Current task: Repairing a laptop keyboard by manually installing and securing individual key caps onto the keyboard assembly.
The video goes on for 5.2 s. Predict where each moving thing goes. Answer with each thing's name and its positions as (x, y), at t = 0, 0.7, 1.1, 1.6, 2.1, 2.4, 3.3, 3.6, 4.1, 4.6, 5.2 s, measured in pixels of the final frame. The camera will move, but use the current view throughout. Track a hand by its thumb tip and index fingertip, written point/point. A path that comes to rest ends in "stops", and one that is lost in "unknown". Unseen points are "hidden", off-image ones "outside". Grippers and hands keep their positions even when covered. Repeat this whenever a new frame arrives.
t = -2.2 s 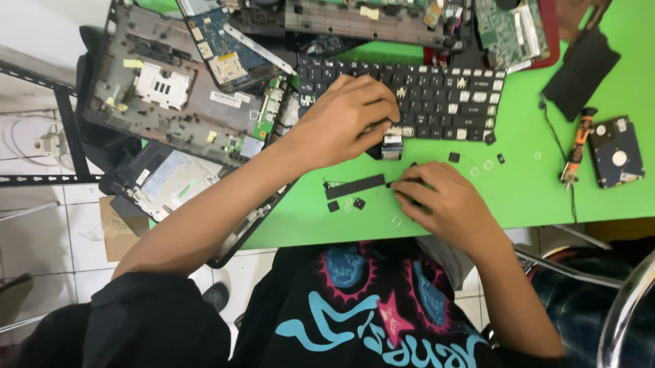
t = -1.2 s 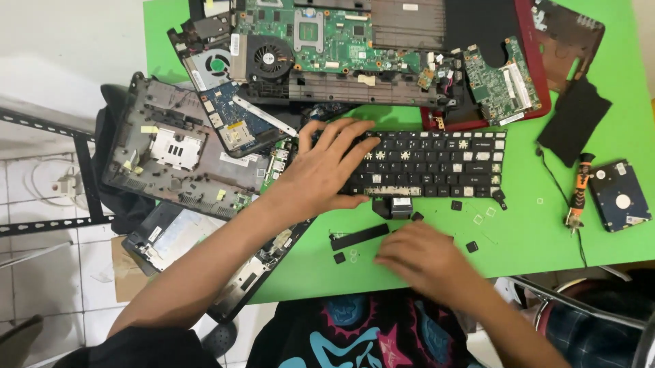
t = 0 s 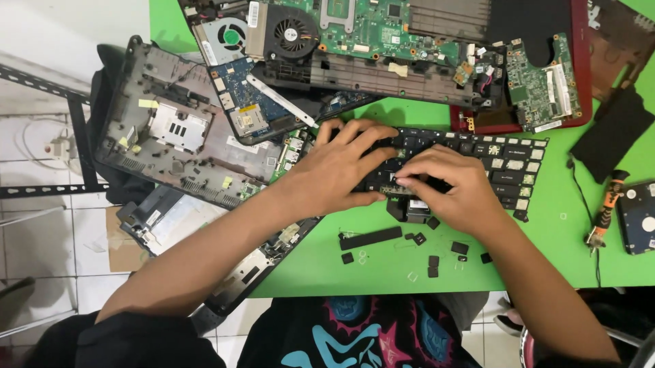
left hand: (382, 196)/(389, 157) (381, 197)/(390, 156) (381, 197)/(389, 157) (381, 197)/(390, 156) (381, 197)/(391, 155) (381, 196)/(390, 155) (382, 200)/(392, 153) (385, 194)/(392, 182) (382, 192)/(386, 186) (391, 193)/(386, 189) (396, 192)/(394, 184)
right hand: (402, 181)/(395, 176) (396, 177)/(397, 175) (395, 181)/(397, 175) (394, 180)/(398, 182) (396, 180)/(398, 184) (400, 190)/(402, 192) (460, 167)/(449, 167) (463, 229)/(450, 223) (428, 249)/(430, 235) (346, 266)/(349, 263) (470, 213)/(480, 191)

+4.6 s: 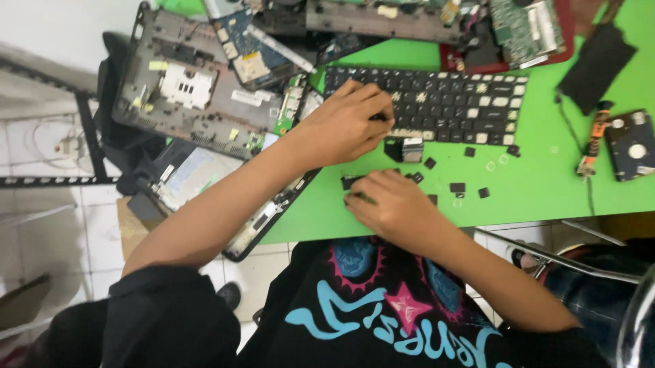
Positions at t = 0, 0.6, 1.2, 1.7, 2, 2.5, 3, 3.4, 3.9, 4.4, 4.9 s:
left hand: (386, 133)/(382, 130) (390, 129)/(388, 124) (390, 128)/(391, 122) (392, 128)/(392, 121) (392, 132)/(390, 127) (430, 132)/(435, 117) (445, 127)/(465, 113) (450, 128)/(466, 116) (453, 135)/(484, 120) (446, 122)/(479, 96) (438, 104)/(462, 83)
right hand: (348, 205)/(350, 203) (460, 141)/(468, 118) (491, 118)/(494, 99) (477, 112)/(474, 107) (477, 118)/(475, 109) (474, 122)/(475, 115) (465, 126)/(476, 126) (487, 118)/(481, 113) (477, 187)/(469, 181) (541, 121)/(535, 117) (491, 114)/(489, 106)

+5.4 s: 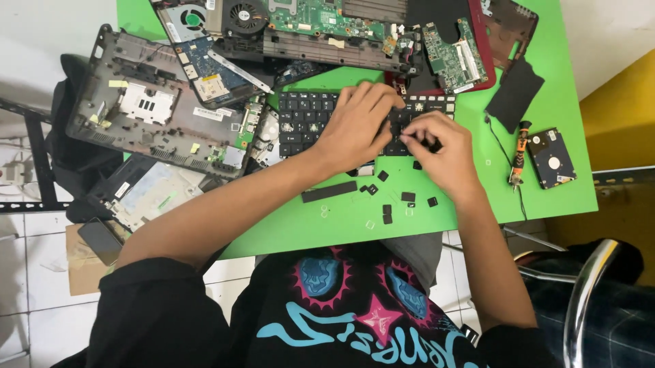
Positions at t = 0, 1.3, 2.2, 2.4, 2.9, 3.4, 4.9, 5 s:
left hand: (386, 122)/(401, 107) (403, 132)/(409, 118) (391, 135)/(401, 113) (390, 134)/(400, 116) (389, 136)/(402, 126) (390, 135)/(401, 130) (404, 146)/(415, 136) (401, 151)/(416, 134)
right hand: (404, 138)/(403, 132) (418, 131)/(420, 119) (418, 140)/(417, 134) (416, 136)/(416, 132) (414, 138)/(415, 135) (412, 141)/(412, 141) (426, 178)/(427, 178) (422, 196)/(419, 189)

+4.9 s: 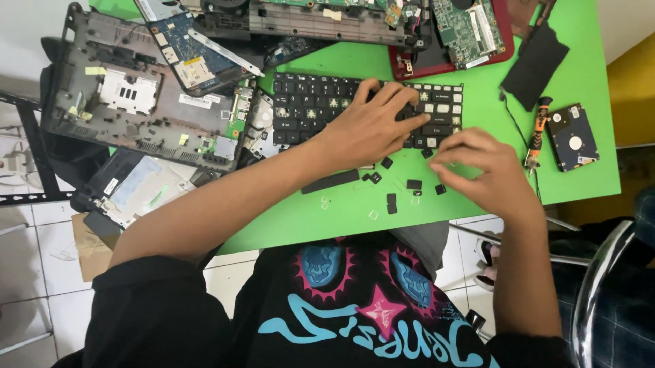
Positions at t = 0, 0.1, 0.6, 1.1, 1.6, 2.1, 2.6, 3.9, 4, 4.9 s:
small black key cap: (376, 178) (376, 178) (376, 178) (374, 182) (414, 159) (442, 110) (432, 108) hidden hidden hidden
left hand: (408, 131)/(421, 120) (406, 136)/(423, 117) (403, 126)/(416, 124) (398, 117)/(408, 109) (396, 120)/(405, 110) (397, 126)/(414, 118) (399, 122)/(419, 110) stops
right hand: (433, 166)/(434, 166) (429, 186)/(426, 178) (391, 185)/(393, 176) (378, 187)/(375, 176) (413, 173)/(418, 160) (444, 116)/(449, 105) (432, 114)/(437, 104) (432, 118)/(434, 116) (431, 117)/(433, 115) (442, 114)/(434, 107)

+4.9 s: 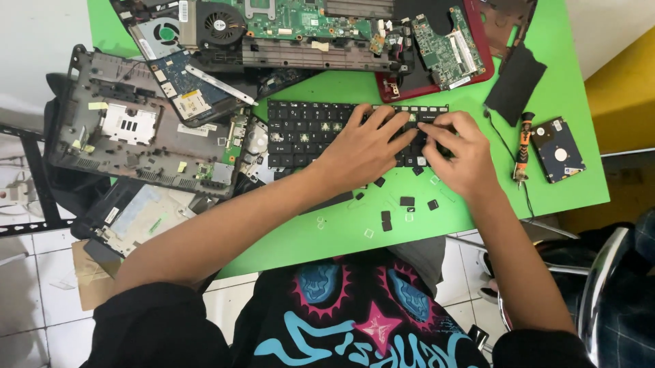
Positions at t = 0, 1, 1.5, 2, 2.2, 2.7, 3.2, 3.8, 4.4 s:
tiny white key hinge clip: hidden hidden hidden (422, 127) (404, 107) (390, 111) (381, 118) stops
left hand: (389, 146)/(411, 132) (388, 147)/(412, 129) (390, 139)/(401, 133) (378, 131)/(393, 108) (376, 129)/(385, 102) (364, 124)/(357, 106) (372, 127)/(371, 120) (369, 125)/(366, 121) (373, 116)/(371, 120)
right hand: (430, 134)/(422, 128) (431, 176)/(424, 174) (415, 213)/(415, 209) (428, 134)/(427, 129) (409, 113)/(407, 105) (393, 112)/(391, 107) (386, 119)/(382, 111) stops

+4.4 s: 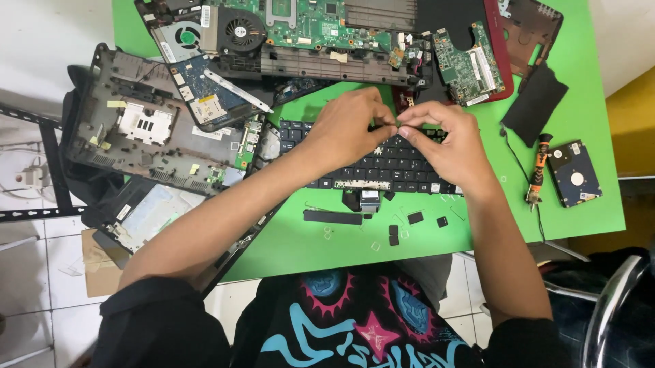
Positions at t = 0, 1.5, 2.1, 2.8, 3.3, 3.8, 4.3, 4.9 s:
left hand: (390, 128)/(388, 132) (389, 134)/(385, 132) (398, 129)/(387, 128) (392, 137)/(385, 130) (401, 138)/(390, 134) (393, 136)/(389, 134) (399, 133)/(392, 131) (401, 130)/(392, 130)
right hand: (402, 129)/(398, 120) (401, 135)/(394, 114) (403, 132)/(403, 110) (407, 125)/(403, 129) (402, 129)/(406, 136) (400, 134)/(402, 135) (404, 131)/(406, 136) (405, 131)/(408, 131)

